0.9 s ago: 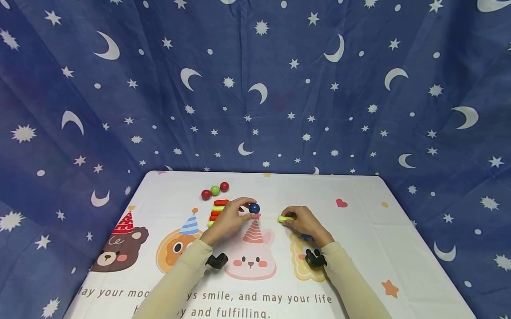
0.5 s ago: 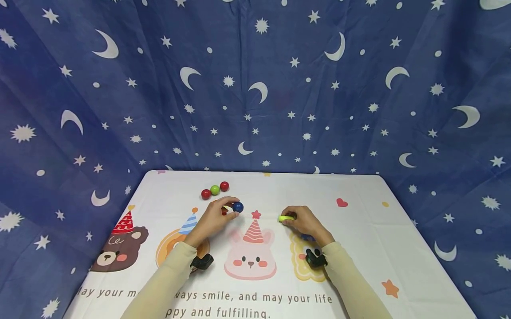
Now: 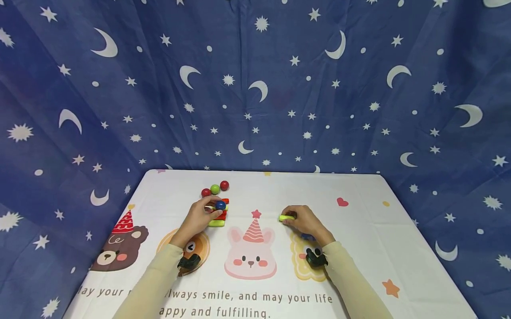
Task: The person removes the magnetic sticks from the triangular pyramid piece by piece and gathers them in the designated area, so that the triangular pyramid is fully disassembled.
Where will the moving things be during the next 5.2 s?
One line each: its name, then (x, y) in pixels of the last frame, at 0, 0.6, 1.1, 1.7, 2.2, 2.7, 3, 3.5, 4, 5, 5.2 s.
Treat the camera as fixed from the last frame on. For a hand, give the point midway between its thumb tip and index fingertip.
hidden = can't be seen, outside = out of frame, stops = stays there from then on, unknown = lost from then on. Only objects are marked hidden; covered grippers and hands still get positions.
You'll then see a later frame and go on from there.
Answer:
blue ball: (220, 206) (202, 201) stops
yellow-green stick: (286, 217) (286, 217) (286, 217) (287, 218) (287, 220) (285, 220) (282, 220) (280, 219) (280, 219) (264, 215) (257, 214)
left hand: (221, 205) (202, 201) (196, 197) (195, 192) (212, 190) (243, 200) (259, 210) (274, 216) (275, 219) (259, 215) (253, 216)

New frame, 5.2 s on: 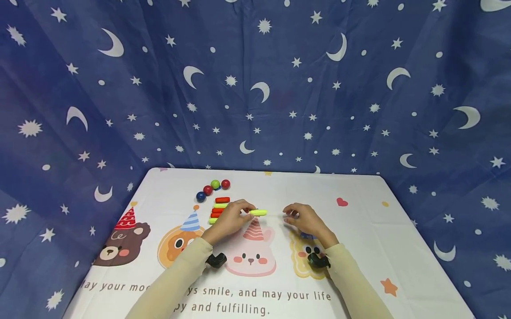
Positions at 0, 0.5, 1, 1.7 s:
yellow-green stick: (258, 213) (243, 216) (227, 221) (217, 225)
left hand: (254, 214) (239, 216) (223, 221) (213, 224)

